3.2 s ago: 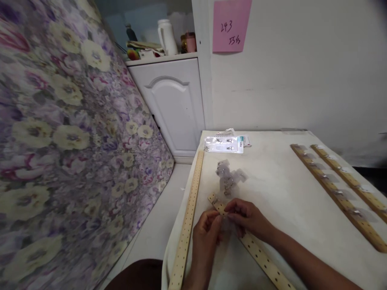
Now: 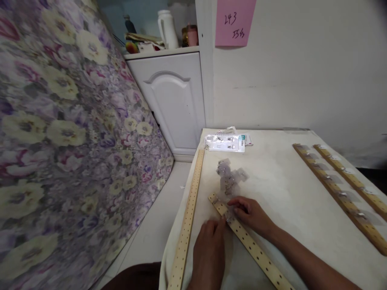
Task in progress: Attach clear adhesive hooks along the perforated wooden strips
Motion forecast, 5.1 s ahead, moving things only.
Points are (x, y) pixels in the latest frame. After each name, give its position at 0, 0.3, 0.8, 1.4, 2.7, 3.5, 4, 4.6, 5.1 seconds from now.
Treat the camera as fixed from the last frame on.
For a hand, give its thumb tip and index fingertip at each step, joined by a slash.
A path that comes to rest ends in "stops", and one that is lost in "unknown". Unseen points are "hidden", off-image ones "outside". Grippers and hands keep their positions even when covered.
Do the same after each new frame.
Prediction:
perforated wooden strip: (250, 244) (250, 244) (250, 244) (250, 244) (235, 233) (233, 229) stops
clear adhesive hook: (230, 214) (230, 215) (230, 216) (230, 215) (215, 194) stops
clear adhesive hook: hidden hidden hidden hidden (234, 194) (234, 192) (241, 196) (227, 205) (226, 206)
left hand: (219, 236)/(225, 219) (219, 235)/(225, 219) (220, 233)/(227, 220) (219, 234)/(225, 218) (218, 240)/(224, 243) (217, 237)/(223, 239) (219, 235)/(224, 235) (216, 236)/(221, 218) (214, 241)/(221, 221)
right hand: (236, 210)/(228, 206) (236, 210)/(229, 206) (233, 211)/(229, 208) (234, 209)/(229, 201) (238, 239)/(238, 231) (238, 193)/(240, 198) (244, 193)/(247, 197) (230, 203)/(229, 200) (232, 206)/(230, 202)

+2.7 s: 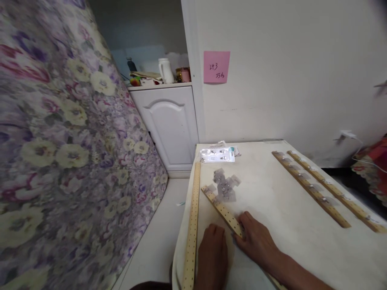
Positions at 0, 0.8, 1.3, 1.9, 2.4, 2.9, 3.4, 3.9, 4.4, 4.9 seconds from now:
clear adhesive hook: (231, 196) (232, 194) (238, 197) (227, 205) (226, 206) (226, 207) stops
left hand: (222, 236)/(228, 239) (222, 234)/(227, 237) (223, 234)/(227, 235) (221, 236)/(223, 221) (219, 242)/(223, 223) (219, 243)/(224, 224) stops
right hand: (240, 234)/(239, 227) (235, 196)/(237, 200) (239, 195)/(242, 198) (229, 204)/(228, 202) (231, 206)/(229, 204) stops

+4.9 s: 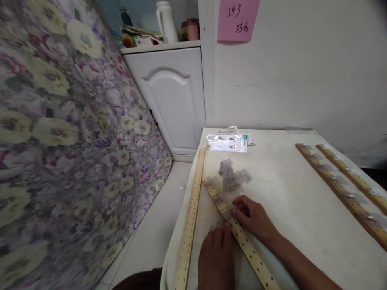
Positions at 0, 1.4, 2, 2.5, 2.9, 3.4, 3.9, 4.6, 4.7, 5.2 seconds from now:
clear adhesive hook: hidden (240, 184) (249, 189) (266, 217) (270, 210) (247, 249) (236, 240) (235, 240) (235, 240) (242, 238)
clear adhesive hook: hidden hidden hidden (262, 228) (273, 227) (274, 231) (271, 226) (271, 206) (273, 204) (273, 204)
left hand: (220, 249)/(229, 225) (222, 244)/(227, 225) (224, 246)/(231, 231) (248, 254)/(251, 242) (247, 253)/(249, 243) (254, 261)/(246, 239) (245, 251)/(235, 232) (240, 249)/(233, 232) (240, 250)/(233, 233) (244, 251)/(236, 234)
right hand: (235, 210)/(234, 207) (247, 190)/(243, 185) (256, 188)/(252, 187) (269, 216)/(270, 220) (278, 209)/(275, 212) (258, 253)/(243, 245) (271, 234)/(266, 220) (279, 207)/(275, 202) (278, 205)/(274, 198) (250, 237)/(251, 230)

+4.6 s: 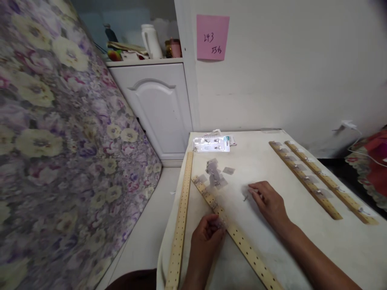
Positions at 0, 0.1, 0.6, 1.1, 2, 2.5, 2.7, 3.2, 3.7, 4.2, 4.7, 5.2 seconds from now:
clear adhesive hook: (220, 223) (219, 223) (225, 222) (229, 219) stops
left hand: (223, 229)/(218, 218) (223, 230)/(218, 218) (227, 230)/(221, 219) (222, 243)/(226, 234) (220, 254)/(228, 231) (222, 254)/(229, 232) (222, 254)/(229, 231) (222, 254)/(229, 231) (222, 252)/(229, 232) (222, 252)/(229, 232) (222, 250)/(229, 232) (220, 250)/(228, 232)
right hand: (253, 192)/(251, 189) (252, 190)/(249, 186) (231, 219)/(233, 214) (234, 215)/(233, 211) (235, 216)/(233, 211) (235, 216)/(233, 211) (235, 216)/(234, 212) (236, 216)/(234, 212) (236, 216)/(234, 212) (233, 218)/(232, 213) (233, 217)/(231, 211) (256, 201)/(253, 199)

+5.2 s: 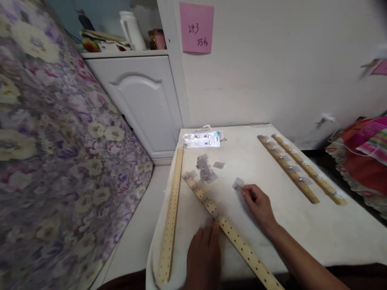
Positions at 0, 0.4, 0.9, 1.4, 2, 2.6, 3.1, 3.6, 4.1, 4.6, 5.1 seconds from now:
clear adhesive hook: (238, 184) (238, 184) (242, 187) (235, 220) (235, 228) stops
left hand: (210, 242)/(218, 224) (216, 243)/(225, 233) (221, 243)/(229, 234) (216, 256)/(226, 239) (219, 256)/(228, 235) (220, 253)/(230, 234) (222, 253)/(230, 234) (223, 251)/(231, 235) (222, 252)/(231, 235) (219, 254)/(229, 235) (214, 256)/(224, 237)
right hand: (244, 193)/(241, 192) (242, 182)/(241, 179) (245, 183)/(244, 180) (239, 218)/(236, 214) (238, 223)/(236, 222) (240, 225)/(238, 224) (241, 225)/(239, 224) (241, 225)/(239, 225) (239, 230)/(239, 224) (238, 226)/(236, 219) (220, 179)/(219, 178)

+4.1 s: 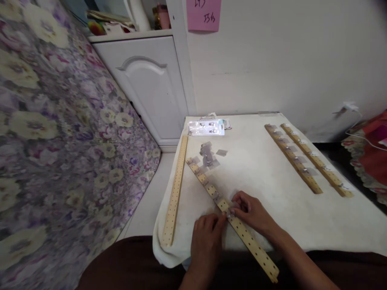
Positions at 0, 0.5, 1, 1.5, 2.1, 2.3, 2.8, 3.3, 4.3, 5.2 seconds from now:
clear adhesive hook: hidden (213, 163) (213, 163) (214, 162) (244, 193) (253, 218) (250, 231) (248, 230) (246, 229) (243, 233)
left hand: (217, 227)/(226, 214) (214, 229)/(225, 214) (210, 230)/(220, 215) (210, 229)/(220, 215) (213, 233)/(221, 221) (221, 247)/(229, 236) (231, 257)/(240, 238) (230, 258)/(243, 236) (231, 254)/(243, 236) (228, 256)/(239, 237)
right hand: (234, 210)/(235, 206) (234, 207)/(233, 201) (220, 165)/(219, 164) (216, 164)/(217, 163) (250, 191)/(246, 187) (258, 216)/(254, 212) (254, 225)/(248, 221) (253, 225)/(247, 222) (249, 227)/(248, 225) (254, 214)/(251, 211)

